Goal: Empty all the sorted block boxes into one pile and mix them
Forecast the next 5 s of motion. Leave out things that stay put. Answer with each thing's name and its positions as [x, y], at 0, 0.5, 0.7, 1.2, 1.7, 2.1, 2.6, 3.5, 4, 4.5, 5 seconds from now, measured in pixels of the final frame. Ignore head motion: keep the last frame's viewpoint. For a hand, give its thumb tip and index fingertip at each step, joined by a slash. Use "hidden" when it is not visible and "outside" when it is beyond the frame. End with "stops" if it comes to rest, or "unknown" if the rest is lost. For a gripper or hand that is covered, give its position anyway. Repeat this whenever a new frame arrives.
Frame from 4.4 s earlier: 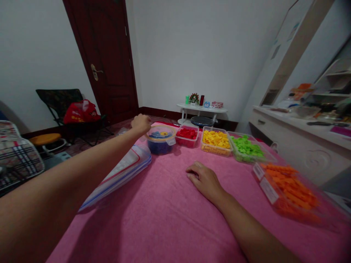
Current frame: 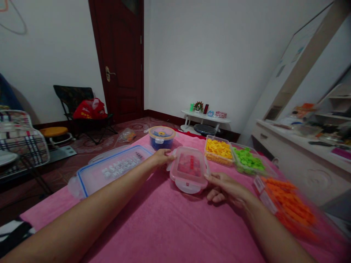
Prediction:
clear lid with pink rim: [190, 165] [191, 161] [191, 149] [191, 138] stops
box of red blocks: [190, 175] [191, 170] [191, 156] [192, 144] stops
box of yellow blocks: [219, 150] [219, 150] [219, 150] [219, 150] [218, 150] [218, 155] [213, 176] [213, 187] [213, 187] [213, 187] [216, 187]
blue-rimmed lid with writing: [116, 169] [116, 169] [116, 169] [116, 169] [116, 169] [120, 167] [122, 169] [160, 128] [220, 175] [215, 177] [231, 179]
left hand: [179, 155]/[175, 152] [178, 182]/[191, 165] [182, 161]/[191, 151] [187, 144]/[192, 139] [189, 164]/[193, 159] [151, 165]/[147, 162] [145, 167]/[138, 171] [143, 97]/[149, 106] [201, 152]/[197, 159] [204, 159]/[203, 161] [209, 199]/[211, 167]
right hand: [204, 175]/[201, 180] [203, 172]/[201, 175] [201, 162]/[202, 161] [203, 164]/[204, 158] [224, 166]/[221, 154] [220, 166]/[218, 165] [203, 195]/[211, 203] [216, 158]/[218, 141] [234, 166]/[239, 161] [232, 173]/[230, 176] [233, 174]/[228, 174]

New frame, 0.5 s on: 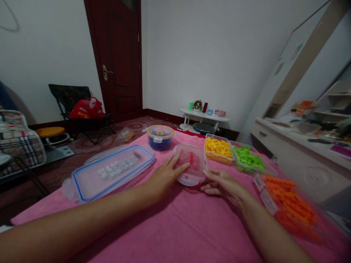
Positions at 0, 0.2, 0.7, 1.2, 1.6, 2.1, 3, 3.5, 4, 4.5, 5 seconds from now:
clear lid with pink rim: [190, 160] [190, 147] [190, 136] stops
box of red blocks: [190, 169] [190, 154] [192, 142] stops
box of yellow blocks: [218, 149] [218, 149] [218, 149] [218, 148] [217, 153] [213, 175] [213, 186] stops
blue-rimmed lid with writing: [115, 170] [115, 170] [115, 170] [115, 170] [114, 168] [115, 169] [155, 126] [214, 174] [212, 177] [218, 177] [216, 177]
left hand: [177, 181]/[191, 164] [182, 160]/[190, 149] [186, 142]/[191, 137] [188, 163]/[193, 157] [149, 165]/[145, 161] [143, 166]/[136, 171] [138, 93]/[145, 103] [200, 150]/[197, 157] [204, 157]/[203, 160] [209, 198]/[210, 166] [217, 168]/[210, 151]
right hand: [202, 171]/[201, 173] [200, 160]/[202, 159] [203, 162]/[204, 156] [223, 164]/[221, 152] [220, 164]/[218, 163] [203, 194]/[211, 202] [216, 156]/[218, 138] [234, 164]/[238, 159] [232, 171]/[230, 174] [233, 172]/[228, 172] [234, 169]/[229, 166]

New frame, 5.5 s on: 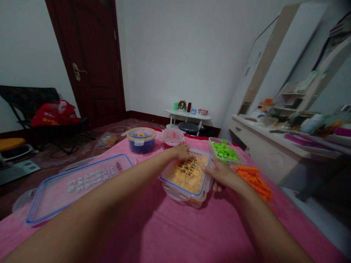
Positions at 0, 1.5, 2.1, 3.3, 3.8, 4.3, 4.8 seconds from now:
box of yellow blocks: [188, 181] [196, 164] [197, 162] [200, 150] stops
box of green blocks: [224, 152] [224, 152] [225, 153] hidden [178, 180] [183, 187] [183, 187]
blue-rimmed lid with writing: [188, 172] [196, 158] [197, 156] [200, 145] stops
blue-rimmed lid with writing: [85, 183] [85, 183] [85, 183] [82, 179] [84, 177] [113, 124] [187, 168]
left hand: [195, 157]/[190, 147] [210, 184]/[206, 160] [211, 183]/[208, 160] [139, 177]/[132, 178] [106, 173]/[105, 177] [63, 103]/[75, 107] [163, 165]/[163, 168]
right hand: [202, 168]/[204, 162] [271, 190]/[268, 183] [242, 172]/[235, 161] unknown

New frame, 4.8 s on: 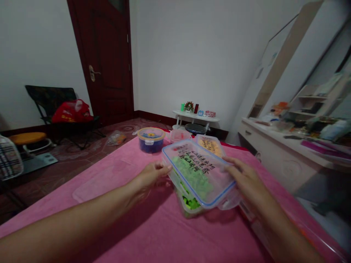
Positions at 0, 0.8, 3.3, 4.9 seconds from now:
box of green blocks: [194, 187] [194, 187] [258, 174] [258, 172]
blue-rimmed lid with writing: [199, 169] [191, 178] [260, 167] [258, 165]
plain transparent lid: [103, 182] [103, 182] [105, 185] [111, 187]
bunch of orange blocks: [275, 220] [275, 220] [275, 220] [281, 228]
left hand: [175, 165]/[174, 168] [173, 171]/[171, 162] [119, 176]/[117, 167] [117, 166]/[113, 166]
right hand: [227, 165]/[222, 158] [208, 183]/[209, 176] [271, 174]/[269, 185] [288, 215]/[299, 230]

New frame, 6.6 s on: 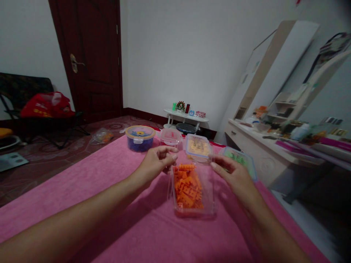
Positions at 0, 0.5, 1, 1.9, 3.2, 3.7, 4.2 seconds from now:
plain transparent lid: [193, 184] [195, 188] [194, 189] [195, 186] [238, 145] [240, 163] [241, 164]
clear box with white labels: [192, 193] [192, 193] [192, 193] [192, 193] [185, 175] [185, 175] [197, 157]
bunch of orange blocks: [188, 189] [188, 189] [188, 189] [188, 189] [182, 171] [181, 170] [195, 162]
left hand: [180, 156]/[179, 153] [176, 187]/[181, 186] [178, 193]/[176, 193] [172, 170]/[170, 161] [165, 160]/[163, 164] [169, 168]/[172, 170] [171, 149]/[172, 149]
right hand: [211, 164]/[209, 158] [214, 180]/[210, 178] [209, 191]/[211, 194] [214, 183]/[211, 187] [236, 148]/[238, 146] [238, 154]/[239, 153] [205, 161]/[209, 147]

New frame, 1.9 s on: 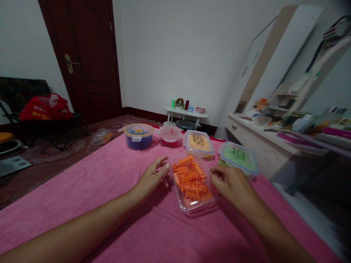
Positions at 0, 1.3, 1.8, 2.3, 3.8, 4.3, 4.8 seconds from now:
plain transparent lid: [195, 181] [238, 138] [241, 157] [242, 157] [236, 157] [219, 131] [127, 188]
clear box with white labels: [193, 188] [184, 171] [184, 170] [196, 152] [82, 182] [49, 153] [146, 181]
bunch of orange blocks: [190, 182] [181, 167] [180, 166] [194, 157] [187, 175] stops
left hand: [171, 166]/[169, 157] [164, 157]/[162, 161] [168, 164]/[172, 166] [169, 146]/[171, 146] [96, 155]/[105, 150] [89, 138]/[92, 137] unknown
right hand: [214, 177]/[211, 182] [236, 141]/[238, 139] [239, 147]/[239, 146] [205, 156]/[208, 142] [237, 172]/[231, 159] [221, 132]/[219, 135] [146, 140]/[144, 144]

